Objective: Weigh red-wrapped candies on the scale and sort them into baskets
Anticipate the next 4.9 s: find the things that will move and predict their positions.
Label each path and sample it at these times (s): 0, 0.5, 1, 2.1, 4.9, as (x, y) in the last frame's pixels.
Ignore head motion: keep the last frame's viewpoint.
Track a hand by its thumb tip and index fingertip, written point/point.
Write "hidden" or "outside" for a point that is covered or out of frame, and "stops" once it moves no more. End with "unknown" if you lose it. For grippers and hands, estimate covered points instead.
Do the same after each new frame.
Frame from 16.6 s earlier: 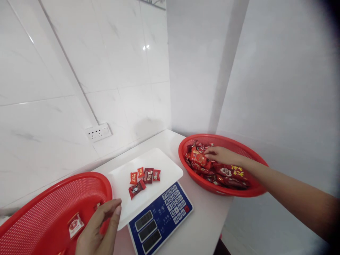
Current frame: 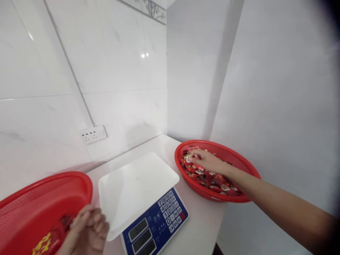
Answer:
small red candy with gold ends: (188, 157) (131, 204) (128, 199) (123, 201) (130, 203)
pair of red flower-patterned packets: (198, 161) (147, 215) (146, 206) (144, 204) (147, 184)
right hand: (188, 159)/(192, 163) (133, 197)/(138, 209) (133, 191)/(136, 201) (133, 196)/(131, 197) (202, 169)/(197, 160)

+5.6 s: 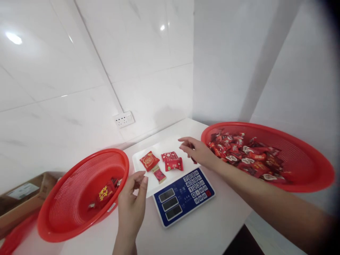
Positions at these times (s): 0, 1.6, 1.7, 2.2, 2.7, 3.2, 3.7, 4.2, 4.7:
pair of red flower-patterned packets: (172, 161) (172, 161) (172, 161) (172, 161) (172, 161) (172, 161) (172, 161) (177, 157) (179, 162)
square orange-red packet with gold emblem: (149, 161) (149, 161) (149, 161) (149, 161) (149, 161) (149, 161) (149, 161) (160, 151) (162, 152)
long dark red packet with white label: hidden (208, 227) (206, 226) (185, 189) (166, 165) (166, 165) (166, 165) (169, 161) (172, 161)
left hand: (147, 177)/(145, 173) (207, 232)/(203, 226) (203, 231)/(202, 226) (173, 222)/(176, 222) (148, 219)/(156, 232) (142, 211)/(150, 218) (154, 173)/(147, 162) (177, 164)/(167, 150) (180, 167)/(177, 158)
right hand: (181, 147)/(177, 142) (209, 221)/(210, 230) (207, 219)/(209, 227) (190, 185)/(187, 185) (210, 191)/(213, 201) (221, 191)/(226, 205) (221, 187)/(223, 201) (221, 187)/(221, 199) (220, 188)/(220, 199)

